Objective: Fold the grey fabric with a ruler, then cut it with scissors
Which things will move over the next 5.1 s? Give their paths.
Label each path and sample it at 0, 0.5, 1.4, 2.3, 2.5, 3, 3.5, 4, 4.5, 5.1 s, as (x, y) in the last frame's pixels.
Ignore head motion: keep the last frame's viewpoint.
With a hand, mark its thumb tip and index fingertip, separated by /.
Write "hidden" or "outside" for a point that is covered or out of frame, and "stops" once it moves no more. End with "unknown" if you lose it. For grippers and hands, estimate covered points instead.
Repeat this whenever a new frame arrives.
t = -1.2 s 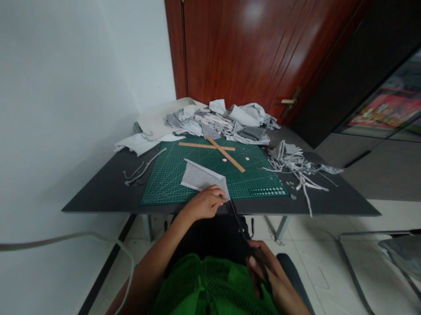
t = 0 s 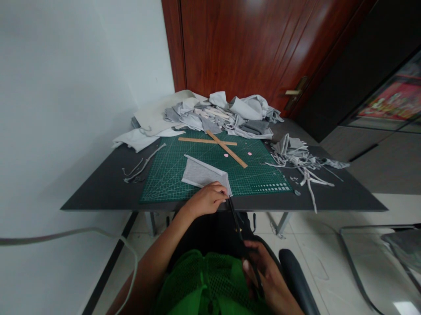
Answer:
black scissors: (239, 232) (239, 231) (240, 228) (239, 226) (239, 227) (238, 227) (237, 227) (239, 226) (238, 222) (238, 219)
left hand: (225, 199)/(228, 205) (224, 199)/(228, 205) (225, 193)/(230, 197) (226, 197)/(231, 200) (226, 196)/(231, 200) (227, 196)/(231, 201) (227, 196)/(231, 201) (227, 196)/(231, 202) (227, 195)/(230, 194) (226, 194)/(229, 198)
right hand: (244, 257)/(241, 247) (242, 257)/(241, 247) (243, 251)/(240, 238) (240, 248)/(238, 236) (240, 249)/(238, 238) (240, 251)/(236, 238) (239, 253)/(236, 239) (239, 247)/(238, 238) (238, 238)/(238, 230) (241, 238)/(239, 231)

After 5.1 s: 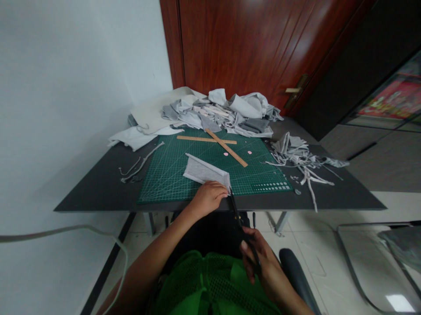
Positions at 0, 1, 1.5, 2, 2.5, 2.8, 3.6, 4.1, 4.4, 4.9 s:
grey fabric piece: (207, 173) (207, 174) (207, 174) (207, 175) (207, 175) (207, 175) (209, 177) (205, 185) stops
left hand: (226, 194)/(229, 198) (228, 195)/(230, 201) (228, 196)/(230, 201) (228, 197)/(230, 202) (228, 197)/(231, 202) (228, 196)/(231, 202) (232, 198)/(232, 200) (224, 189)/(216, 197) (222, 194)/(219, 193) (224, 199)/(225, 182)
right hand: (242, 239)/(240, 231) (237, 235)/(235, 228) (236, 235)/(235, 228) (237, 238)/(235, 230) (237, 240)/(236, 229) (237, 239)/(236, 230) (238, 232)/(237, 225) (241, 237)/(240, 230) (245, 243)/(243, 234) (245, 245)/(242, 236)

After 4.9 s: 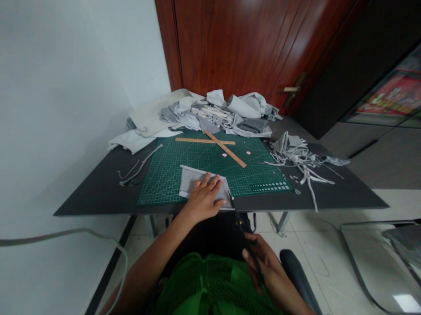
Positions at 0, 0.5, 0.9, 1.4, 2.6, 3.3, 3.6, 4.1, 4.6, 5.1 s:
grey fabric piece: (204, 187) (203, 187) (204, 187) (202, 192) (203, 189) (202, 190) (202, 200) (201, 193) (201, 194) (202, 200)
left hand: (223, 201)/(224, 183) (223, 201)/(222, 182) (224, 202)/(222, 182) (225, 197)/(218, 194) (222, 194)/(220, 176) (222, 196)/(221, 178) (225, 199)/(221, 186) (217, 187)/(217, 181) (219, 188)/(220, 176) (223, 195)/(220, 186)
right hand: (243, 247)/(241, 238) (245, 250)/(242, 238) (244, 250)/(241, 238) (245, 244)/(243, 236) (239, 239)/(238, 231) (241, 239)/(239, 232) (248, 247)/(246, 238) (244, 245)/(244, 236) (242, 245)/(243, 236) (249, 249)/(244, 238)

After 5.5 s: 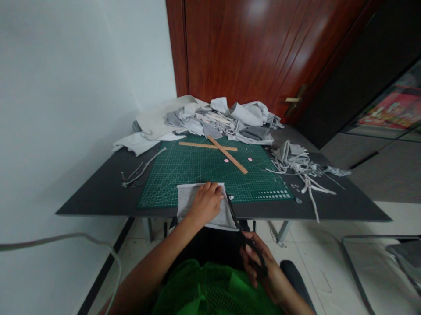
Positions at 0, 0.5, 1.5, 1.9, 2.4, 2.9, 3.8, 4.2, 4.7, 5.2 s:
black scissors: (239, 226) (236, 224) (236, 224) (236, 224) (237, 227) (236, 223) (234, 218) stops
left hand: (221, 197)/(221, 191) (223, 199)/(222, 183) (223, 199)/(222, 182) (224, 200)/(222, 183) (230, 207)/(221, 188) (223, 197)/(222, 194) (224, 198)/(218, 182) stops
right hand: (245, 244)/(241, 237) (239, 241)/(237, 234) (238, 244)/(236, 234) (237, 244)/(236, 234) (245, 246)/(242, 240) (241, 239)/(240, 232) (236, 233)/(235, 227) stops

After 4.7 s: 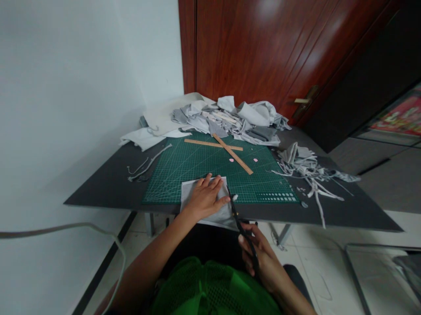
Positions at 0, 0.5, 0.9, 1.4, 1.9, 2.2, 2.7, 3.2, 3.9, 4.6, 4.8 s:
black scissors: (237, 219) (238, 219) (237, 219) (241, 232) (239, 226) (239, 225) (240, 225) (237, 218) stops
left hand: (229, 198)/(224, 181) (229, 199)/(223, 181) (230, 199)/(223, 181) (241, 216)/(227, 194) (224, 193)/(225, 186) (224, 192)/(220, 193) (223, 193)/(222, 188) (225, 198)/(221, 179) stops
right hand: (240, 235)/(239, 228) (239, 235)/(238, 228) (239, 236)/(239, 228) (247, 254)/(246, 245) (242, 247)/(242, 239) (245, 246)/(243, 238) (243, 245)/(243, 236) (239, 233)/(239, 227) stops

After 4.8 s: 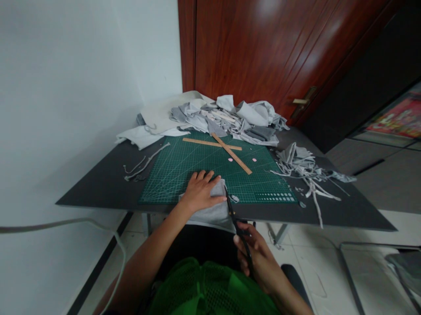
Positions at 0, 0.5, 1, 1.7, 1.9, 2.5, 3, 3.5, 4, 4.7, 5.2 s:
grey fabric piece: (208, 206) (208, 206) (208, 206) (207, 205) (208, 205) (208, 205) (208, 205) (209, 206) (208, 205) (209, 208) (206, 194)
black scissors: (234, 219) (233, 214) (233, 214) (233, 209) (232, 208) (232, 208) (232, 207) (232, 207) (231, 204) (250, 206) (234, 223)
left hand: (225, 199)/(220, 178) (224, 199)/(220, 178) (225, 199)/(220, 178) (225, 200)/(220, 178) (226, 200)/(219, 177) (226, 199)/(221, 179) (227, 202)/(221, 178) (227, 202)/(220, 178) (227, 201)/(219, 175) (220, 190)/(219, 176) (203, 176)/(203, 171)
right hand: (236, 236)/(236, 227) (235, 226)/(236, 223) (233, 227)/(235, 222) (233, 220)/(235, 216) (233, 218)/(235, 214) (233, 218)/(235, 215) (232, 219)/(235, 214) (233, 218)/(236, 214) (231, 214)/(235, 211) (250, 211)/(253, 208) (244, 243)/(242, 232)

